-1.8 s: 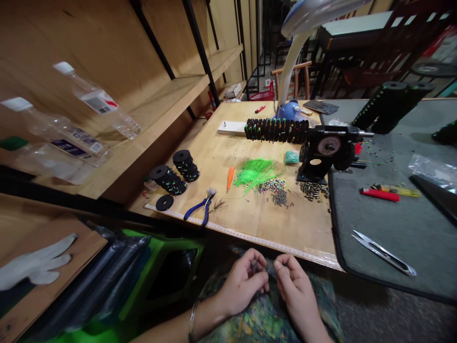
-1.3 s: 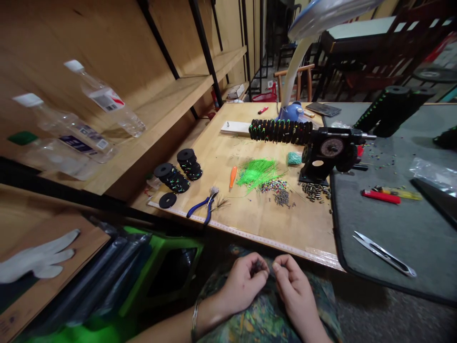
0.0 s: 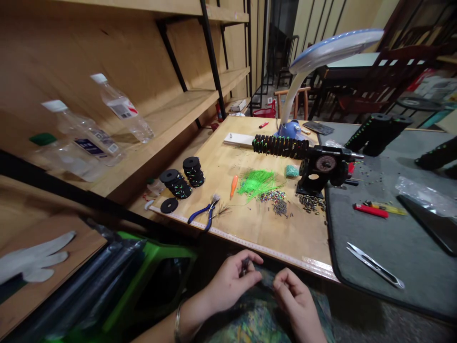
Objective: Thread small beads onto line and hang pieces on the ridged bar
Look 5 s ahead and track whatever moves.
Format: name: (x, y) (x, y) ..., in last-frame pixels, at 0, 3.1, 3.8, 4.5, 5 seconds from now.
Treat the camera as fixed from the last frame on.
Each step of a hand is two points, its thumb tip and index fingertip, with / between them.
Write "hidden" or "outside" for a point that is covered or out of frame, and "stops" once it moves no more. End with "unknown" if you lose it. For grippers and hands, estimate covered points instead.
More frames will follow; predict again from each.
left hand: (261, 275)/(262, 265) (267, 209)/(272, 213) (271, 257)/(264, 256) (272, 255)/(265, 257) (267, 260)/(267, 260)

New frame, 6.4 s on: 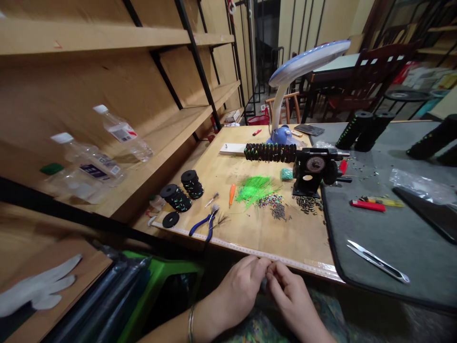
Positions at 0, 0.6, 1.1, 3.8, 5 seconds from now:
left hand: (262, 275)/(273, 272) (265, 267)/(266, 274) (261, 262)/(260, 271) (262, 299)/(271, 309) (264, 247)/(263, 244)

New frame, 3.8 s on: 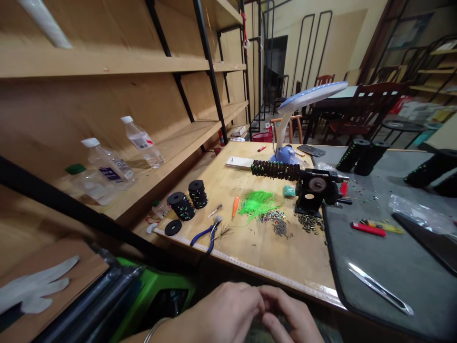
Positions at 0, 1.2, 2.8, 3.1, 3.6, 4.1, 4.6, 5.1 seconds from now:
small white needle tool: (215, 211) (215, 211) (215, 211) (215, 211) (215, 211) (224, 235) (237, 269) (260, 328)
left hand: (264, 314)/(272, 327) (266, 262)/(264, 259) (226, 249)/(227, 241) (221, 241)/(220, 222) (204, 215)/(207, 211) (218, 208)/(221, 204) (250, 270)/(244, 270) (272, 306)/(263, 307)

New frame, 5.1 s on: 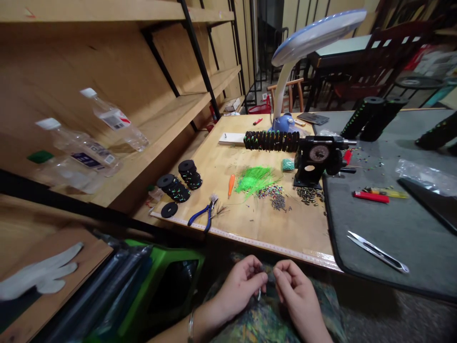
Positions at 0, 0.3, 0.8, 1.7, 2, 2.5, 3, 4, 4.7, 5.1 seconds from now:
small white needle tool: (259, 293) (261, 293) (265, 285) (263, 282) (263, 284) (265, 277) (265, 278) (265, 280) stops
left hand: (270, 274)/(262, 275) (273, 275)/(265, 276) (272, 266)/(265, 271) (270, 260)/(264, 269) (269, 261)/(264, 268) (268, 264)/(264, 269) (265, 267)/(264, 270) (269, 263)/(264, 270) stops

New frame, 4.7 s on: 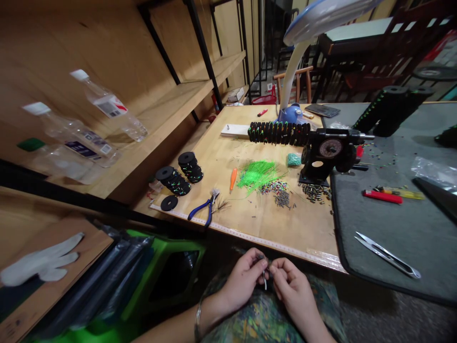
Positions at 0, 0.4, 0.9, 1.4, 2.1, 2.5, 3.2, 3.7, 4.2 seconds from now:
right hand: (270, 264)/(271, 274) (277, 259)/(276, 266) (271, 264)/(268, 259) (271, 262)/(272, 270) (271, 264)/(276, 274) (272, 263)/(273, 270) (272, 262)/(273, 271) (272, 261)/(275, 271) (271, 264)/(273, 275)

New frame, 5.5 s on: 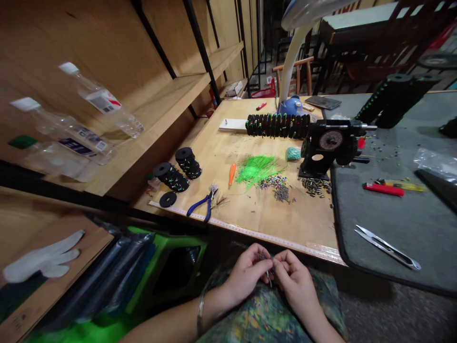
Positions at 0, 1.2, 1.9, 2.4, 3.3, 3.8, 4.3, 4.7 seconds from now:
left hand: (274, 261)/(267, 261) (267, 256)/(266, 260) (265, 263)/(270, 266) (267, 267)/(272, 270) (267, 262)/(271, 266) (268, 265)/(272, 268) (270, 267)/(273, 270) (268, 270)/(271, 273)
right hand: (273, 258)/(275, 268) (272, 260)/(274, 275) (274, 260)/(273, 260) (273, 258)/(274, 264) (275, 256)/(272, 260) (277, 257)/(276, 263) (283, 253)/(282, 263) (282, 255)/(282, 263)

